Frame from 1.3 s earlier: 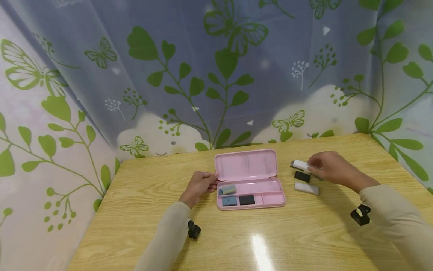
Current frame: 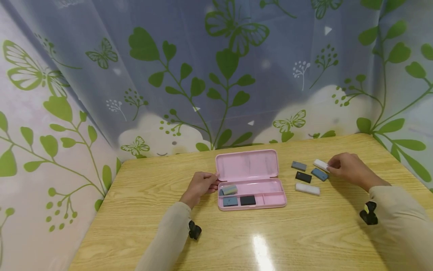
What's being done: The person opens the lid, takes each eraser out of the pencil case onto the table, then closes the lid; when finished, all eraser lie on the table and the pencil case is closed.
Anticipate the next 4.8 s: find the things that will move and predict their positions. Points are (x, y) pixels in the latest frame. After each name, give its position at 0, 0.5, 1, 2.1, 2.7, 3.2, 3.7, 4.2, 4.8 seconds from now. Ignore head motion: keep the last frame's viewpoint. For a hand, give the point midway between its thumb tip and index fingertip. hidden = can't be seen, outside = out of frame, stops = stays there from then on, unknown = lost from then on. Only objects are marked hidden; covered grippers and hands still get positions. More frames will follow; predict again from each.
gray-green eraser: (230, 190) (230, 190) (230, 190) (230, 190) (230, 190) (230, 190) (233, 187) (247, 184) (280, 180)
right hand: (322, 166) (319, 163) (300, 166) (245, 181) (233, 184) (233, 186) (237, 184) (251, 181) (282, 179)

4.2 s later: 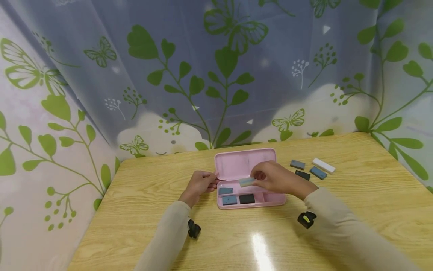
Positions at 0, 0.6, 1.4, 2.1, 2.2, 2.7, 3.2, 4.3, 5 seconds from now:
gray-green eraser: (246, 182) (279, 179) (322, 180) (336, 183) stops
right hand: (250, 180) (281, 178) (321, 179) (334, 182) (334, 182) (336, 180) (321, 176) (252, 182) (232, 188)

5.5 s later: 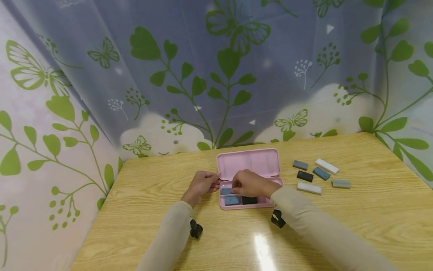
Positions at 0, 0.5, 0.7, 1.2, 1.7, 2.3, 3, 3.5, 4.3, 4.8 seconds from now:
blue eraser: (227, 191) (228, 191) (228, 191) (228, 190) (235, 185) (264, 182) (296, 193) (306, 200) stops
right hand: (232, 189) (233, 187) (232, 187) (232, 185) (239, 182) (267, 178) (297, 186) (305, 192) (305, 191) (284, 192)

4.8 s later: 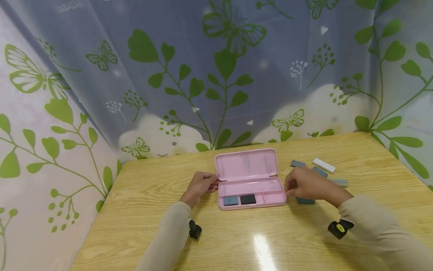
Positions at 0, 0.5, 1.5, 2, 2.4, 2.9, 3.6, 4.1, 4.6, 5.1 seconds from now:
black eraser: (248, 199) (248, 199) (248, 199) (247, 199) (249, 199) (253, 199) (267, 190) (289, 188) (316, 192) (326, 199)
right hand: (282, 191) (258, 193) (253, 196) (253, 195) (255, 195) (258, 195) (272, 188) (292, 187) (317, 190) (327, 197)

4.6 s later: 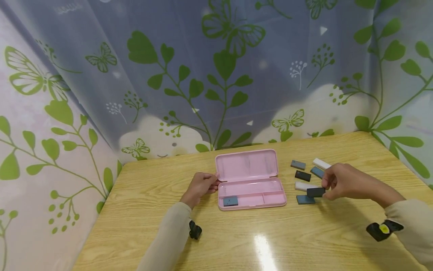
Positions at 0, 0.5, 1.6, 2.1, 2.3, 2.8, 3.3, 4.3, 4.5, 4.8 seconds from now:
black eraser: (316, 192) (326, 200) stops
right hand: (317, 190) (327, 197) (323, 194) (293, 192) (277, 192) (253, 195) (240, 197) (235, 200) (236, 199) (238, 198)

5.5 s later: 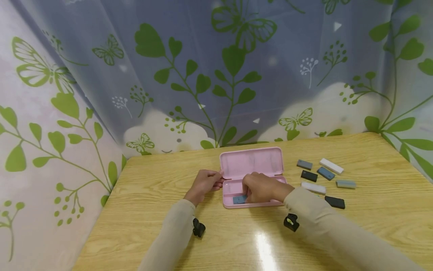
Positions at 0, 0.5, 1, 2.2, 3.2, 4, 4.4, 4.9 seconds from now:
blue eraser: (239, 199) (249, 197) (265, 187) (336, 185) (342, 194) hidden hidden hidden
left hand: (224, 172) (224, 173) (224, 173) (224, 172) (224, 172) (223, 165) (225, 162) (223, 161)
right hand: (245, 195) (254, 194) (270, 186) (335, 186) (328, 182) (279, 162) (275, 159) (278, 158)

